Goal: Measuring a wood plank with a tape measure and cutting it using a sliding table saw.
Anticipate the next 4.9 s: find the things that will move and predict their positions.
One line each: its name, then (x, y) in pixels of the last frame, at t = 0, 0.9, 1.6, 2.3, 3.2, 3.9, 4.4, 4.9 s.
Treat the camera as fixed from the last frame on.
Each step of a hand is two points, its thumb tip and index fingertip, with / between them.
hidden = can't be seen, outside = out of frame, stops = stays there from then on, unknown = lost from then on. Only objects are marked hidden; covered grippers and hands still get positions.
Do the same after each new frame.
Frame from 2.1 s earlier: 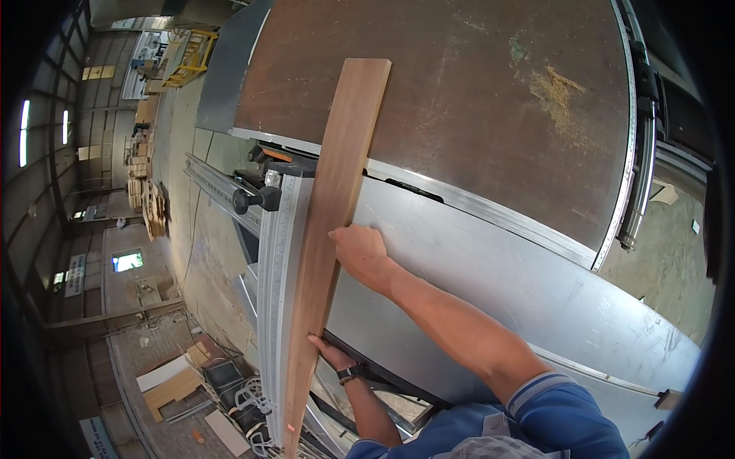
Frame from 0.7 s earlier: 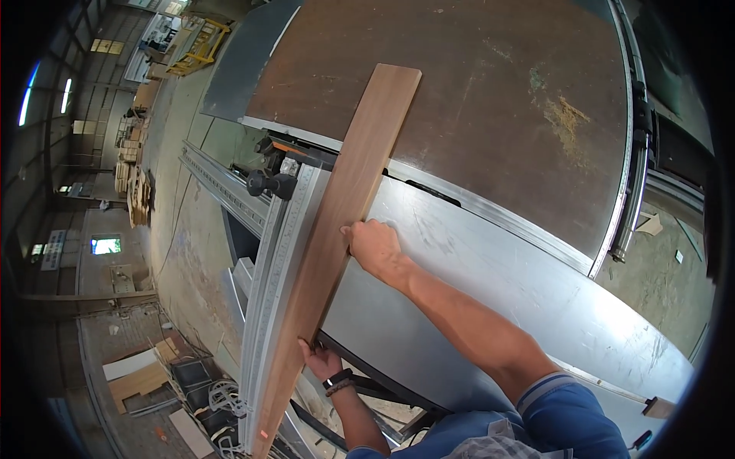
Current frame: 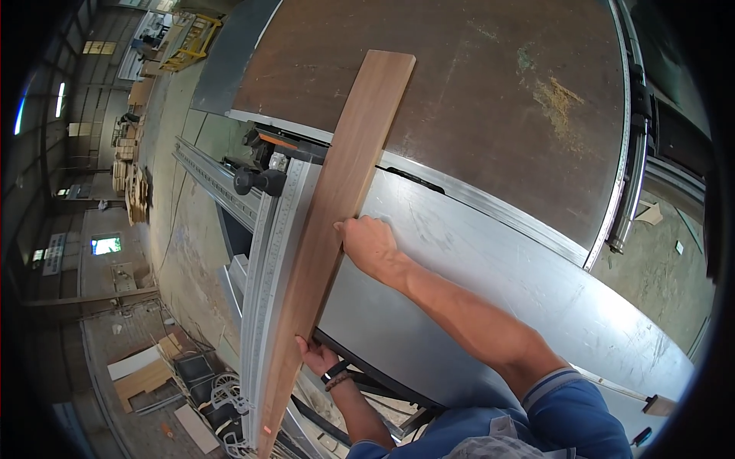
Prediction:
long brown wood plank with pink sticker: (310, 281) (304, 279) (299, 273) (300, 271) (308, 279) (306, 277) (302, 272) (299, 271)
silver sliding saw table with crosscut fence: (465, 270) (465, 270) (465, 270) (465, 270) (465, 270) (458, 262) (453, 251) (450, 248)
left hand: (292, 339)/(298, 328) (294, 331)/(308, 312) (289, 326)/(304, 307) (290, 328)/(305, 310) (290, 334)/(297, 324) (297, 331)/(312, 314) (293, 326)/(309, 307) (291, 324)/(308, 305)
right hand: (341, 227)/(347, 234) (335, 224)/(340, 228) (330, 221)/(335, 225) (322, 213)/(339, 231) unknown

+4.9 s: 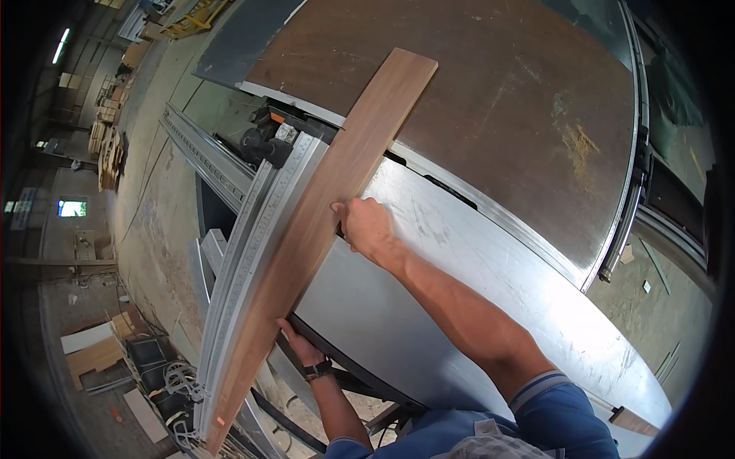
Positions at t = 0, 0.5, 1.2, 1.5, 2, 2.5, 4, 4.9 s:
long brown wood plank with pink sticker: (295, 266) (297, 257) (290, 247) (289, 244) (285, 252) (331, 375) (299, 395) (323, 396)
silver sliding saw table with crosscut fence: (462, 262) (461, 258) (453, 242) (450, 240) (433, 234) (631, 418) stops
left hand: (276, 322)/(293, 304) (272, 316)/(290, 298) (269, 305)/(285, 289) (268, 304)/(285, 286) (266, 299)/(270, 290) (367, 370)/(364, 358) outside/(287, 456) (292, 449)/(303, 435)
right hand: (335, 204)/(354, 232) (331, 199)/(349, 228) (324, 188)/(340, 218) (319, 187)/(337, 215) (323, 177)/(338, 194) (496, 299)/(496, 312) (422, 409)/(424, 397) (297, 455)/(296, 431)

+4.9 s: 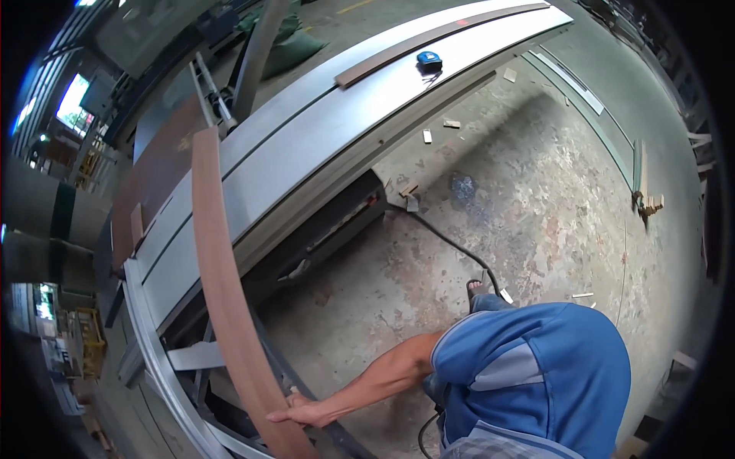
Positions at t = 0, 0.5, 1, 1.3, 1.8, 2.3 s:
long brown wood plank with pink sticker: (243, 350) (367, 171) (450, 50) (461, 45) (445, 57) (439, 72)
blue and black tape measure: (428, 62) (428, 62) (428, 62) (428, 62) (428, 62) (464, 64)
left hand: (252, 405)/(255, 388) (326, 269)/(312, 254) (388, 68)/(377, 76) (418, 41)/(413, 47) (417, 84)/(399, 80) (456, 78)/(448, 88)
right hand: (266, 409)/(274, 407) (418, 153)/(389, 180) (487, 21)/(481, 28) (503, 20)/(498, 29) (496, 32)/(478, 25) (499, 40)/(483, 34)

